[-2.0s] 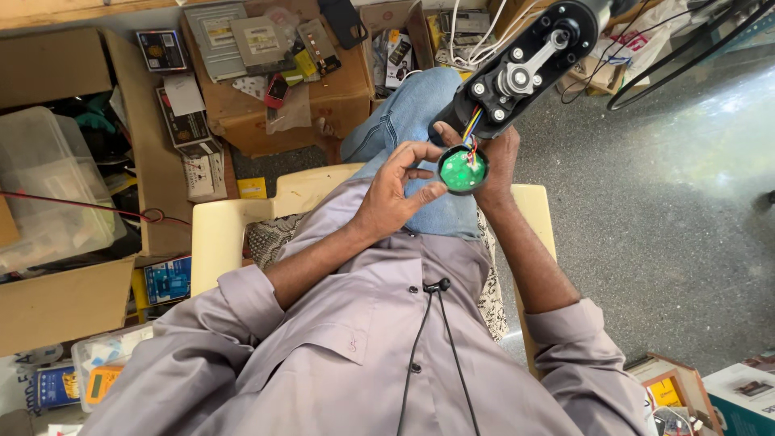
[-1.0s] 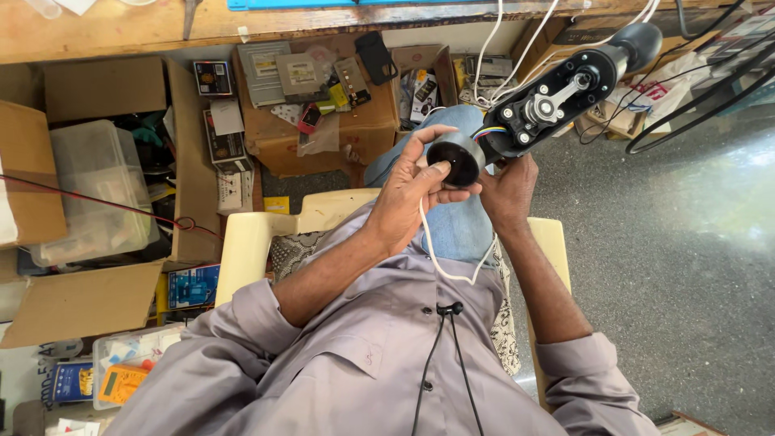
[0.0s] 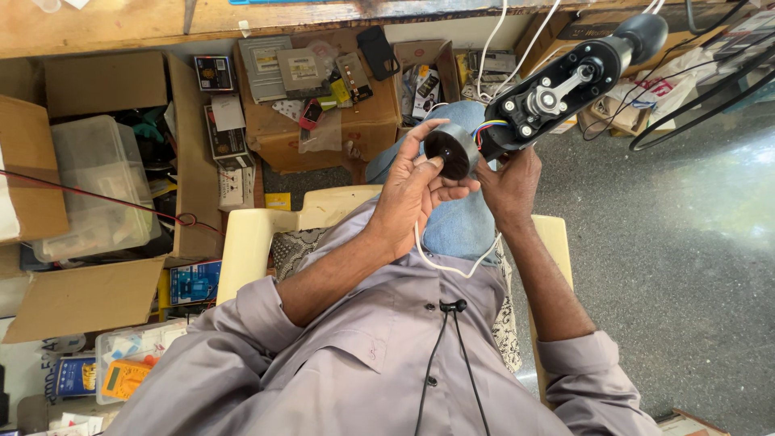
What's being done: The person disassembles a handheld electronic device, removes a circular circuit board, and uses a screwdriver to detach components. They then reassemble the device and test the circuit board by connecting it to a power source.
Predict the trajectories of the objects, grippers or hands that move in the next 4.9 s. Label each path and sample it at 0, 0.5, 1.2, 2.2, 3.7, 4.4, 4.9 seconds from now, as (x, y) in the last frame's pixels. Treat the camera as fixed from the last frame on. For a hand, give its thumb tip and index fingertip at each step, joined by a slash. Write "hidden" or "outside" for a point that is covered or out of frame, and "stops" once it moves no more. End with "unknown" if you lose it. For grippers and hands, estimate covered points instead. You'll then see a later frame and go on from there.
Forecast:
black massage gun body: (550, 101) (548, 100) (538, 114) (549, 113) (540, 116) (531, 123) (526, 121)
round black cap with green circuit board: (451, 153) (447, 151) (429, 148) (437, 148) (430, 148) (418, 158) (416, 168)
white charging cable: (434, 265) (435, 261) (425, 245) (434, 253) (430, 247) (424, 249) (426, 254)
left hand: (438, 159)/(444, 123) (433, 157)/(439, 125) (420, 148)/(431, 119) (429, 151)/(438, 128) (421, 151)/(432, 128) (406, 162)/(428, 142) (399, 167)/(429, 148)
right hand: (468, 148)/(495, 131) (467, 147)/(496, 131) (453, 151)/(487, 127) (458, 152)/(491, 134) (453, 153)/(485, 132) stops

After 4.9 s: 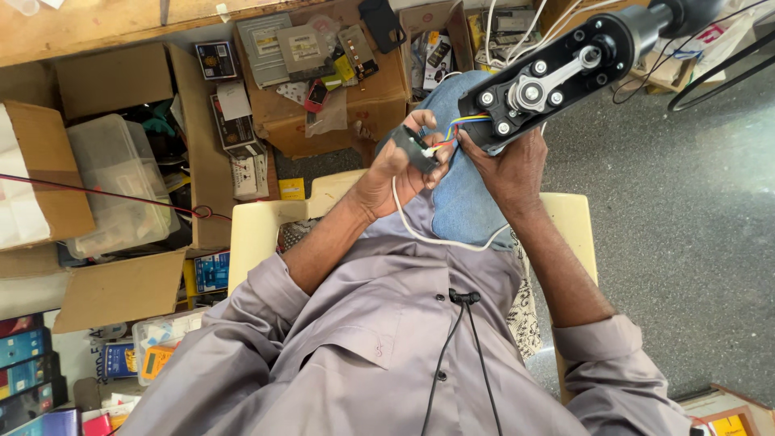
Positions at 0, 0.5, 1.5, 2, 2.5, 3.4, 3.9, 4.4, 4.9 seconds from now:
black massage gun body: (540, 87) (568, 96) (472, 133) (449, 138) (449, 144) (466, 133) (462, 127) (445, 123) (445, 123)
round black cap with green circuit board: (415, 149) (426, 142) (434, 194) (445, 180) (438, 184) (448, 187) (475, 176) (488, 179) (483, 182)
white charging cable: (430, 240) (463, 209) (450, 244) (456, 220) (496, 235) (474, 208) (502, 206) (513, 249) (514, 256)
left hand: (396, 149)/(429, 126) (437, 173)/(411, 94) (422, 217)/(421, 193) (443, 201)/(436, 184) (434, 204)/(428, 187) (446, 143)/(440, 126) (452, 148)/(441, 125) (451, 190)/(447, 166) (466, 197)/(460, 187)
right hand: (457, 134)/(496, 107) (461, 138)/(485, 121) (457, 209)/(488, 181) (428, 233)/(457, 159) (523, 251)/(532, 235) (443, 210)/(457, 162) (465, 205)/(490, 150) (474, 206)/(501, 153) (467, 214)/(492, 158)

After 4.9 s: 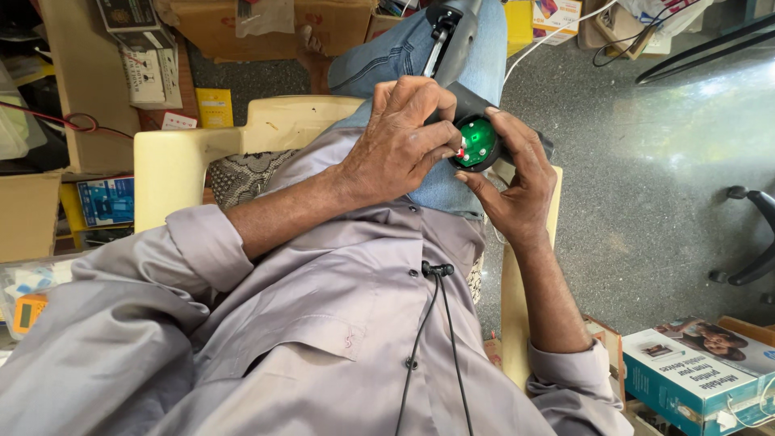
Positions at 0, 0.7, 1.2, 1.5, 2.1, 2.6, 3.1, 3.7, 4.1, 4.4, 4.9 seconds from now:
round black cap with green circuit board: (476, 143) (473, 144) (473, 142) (475, 142) (471, 145) (469, 145) (466, 147) (454, 167) (437, 173) stops
white charging cable: (495, 230) hidden hidden hidden hidden hidden hidden (489, 241) (463, 236) (457, 238) (455, 238)
left hand: (456, 159)/(452, 147) (452, 157)/(448, 147) (452, 155)/(448, 145) (453, 154)/(450, 145) (449, 144)/(443, 136) (449, 140)/(444, 136) (440, 152)/(438, 128) (423, 187)/(413, 167) (420, 193)/(420, 170) (415, 193)/(421, 169) (413, 193)/(418, 170)
right hand: (450, 177)/(493, 116) (446, 175)/(489, 124) (446, 175)/(490, 124) (449, 173)/(492, 123) (446, 176)/(489, 126) (445, 175)/(483, 129) (443, 177)/(483, 125) (473, 156)/(468, 149) (463, 171)/(451, 151) (459, 176)/(446, 151) (458, 179)/(445, 150)

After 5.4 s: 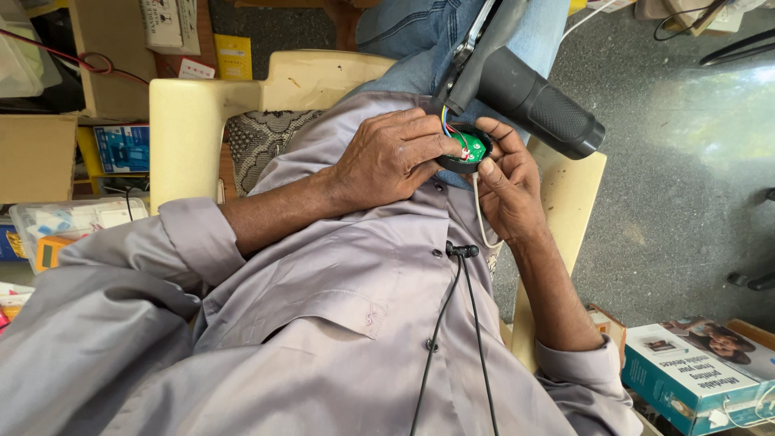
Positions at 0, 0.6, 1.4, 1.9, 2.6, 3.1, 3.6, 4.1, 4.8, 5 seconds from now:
round black cap with green circuit board: (465, 149) (460, 159) (456, 172) (454, 174) (452, 179) (454, 163) (451, 169) (406, 147) outside outside
white charging cable: (480, 218) (475, 227) (472, 243) (471, 247) (454, 212) (478, 208) (500, 205) (487, 212) stops
left hand: (442, 172)/(456, 150) (439, 183)/(450, 158) (433, 192)/(445, 171) (428, 195)/(444, 175) (439, 201)/(422, 138) (448, 192)/(429, 118) (450, 199)/(437, 121) (395, 179)/(416, 88) outside unknown
right hand: (483, 159)/(480, 120) (477, 175)/(477, 132) (466, 195)/(475, 149) (463, 200)/(474, 152) (436, 205)/(481, 166) (449, 196)/(458, 199) (494, 213)/(500, 189) (506, 164)/(549, 96) (608, 30)/outside unknown

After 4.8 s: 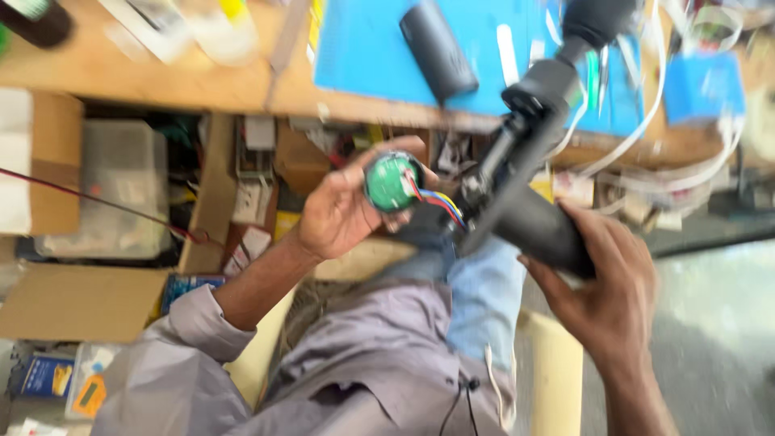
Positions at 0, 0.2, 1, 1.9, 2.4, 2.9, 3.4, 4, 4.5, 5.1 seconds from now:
black massage gun body: (518, 182) (423, 25) outside outside outside stops
round black cap with green circuit board: (394, 183) (311, 80) (509, 105) (410, 92) (403, 86) stops
black vented plastic cover: (438, 51) (443, 53) (453, 57) outside stops
green-handled screwdriver: hidden (565, 59) (565, 59) (565, 59) (565, 59) (565, 59) (565, 59) (564, 57) (556, 46) (514, 55)
left hand: (350, 176)/(404, 151) (277, 65)/(327, 44) (456, 93)/(458, 17) (423, 118)/(411, 39) (415, 118)/(408, 45) (410, 119)/(404, 40) (404, 119)/(406, 42) (403, 122)/(402, 48) (407, 125)/(408, 41) (409, 126)/(407, 43)
right hand: (522, 261)/(563, 207) (455, 136)/(488, 63) (604, 118)/(652, 67) (503, 100)/(534, 52) (559, 73)/(579, 59) (592, 101)/(612, 77) (608, 89)/(618, 73) (559, 88)/(574, 81) (585, 58)/(589, 35) (494, 91)/(492, 82)

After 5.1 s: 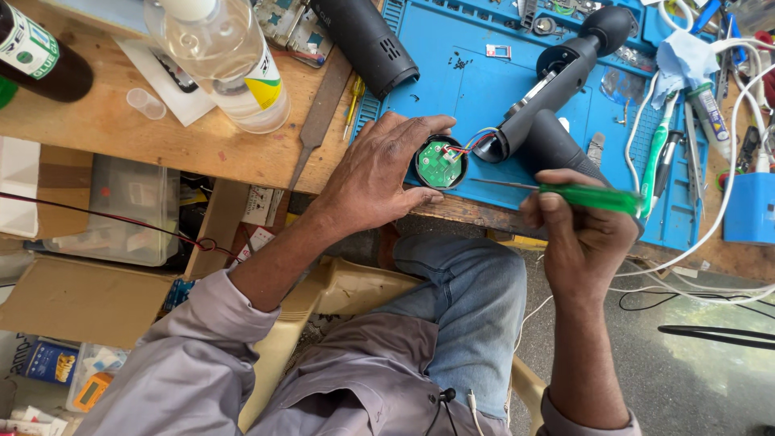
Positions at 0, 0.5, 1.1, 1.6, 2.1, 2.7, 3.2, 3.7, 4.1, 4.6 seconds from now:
round black cap with green circuit board: (441, 163) (440, 164) (440, 163) (441, 163) (441, 162) (440, 163) (440, 168) (447, 170) (448, 178) (444, 179)
green-handled screwdriver: (581, 195) (537, 166) (506, 149) (495, 147) (491, 150) (484, 167) (482, 168) (494, 172) (567, 177) (532, 185)
left hand: (437, 204)/(450, 118) (439, 202)/(447, 119) (441, 202)/(444, 117) (442, 202)/(445, 117) (441, 201)/(444, 118) (442, 201)/(441, 133) (449, 200)/(443, 171) (451, 182)/(457, 176) (456, 180)/(456, 169) (455, 183)/(457, 169)
right hand: (542, 190)/(541, 177) (498, 173)/(584, 136) (476, 164)/(550, 126) (475, 157)/(510, 122) (488, 162)/(494, 105) (486, 167)/(467, 142) (471, 171)/(468, 140) (493, 174)/(484, 159) (548, 174)/(549, 152) (493, 181)/(529, 139)

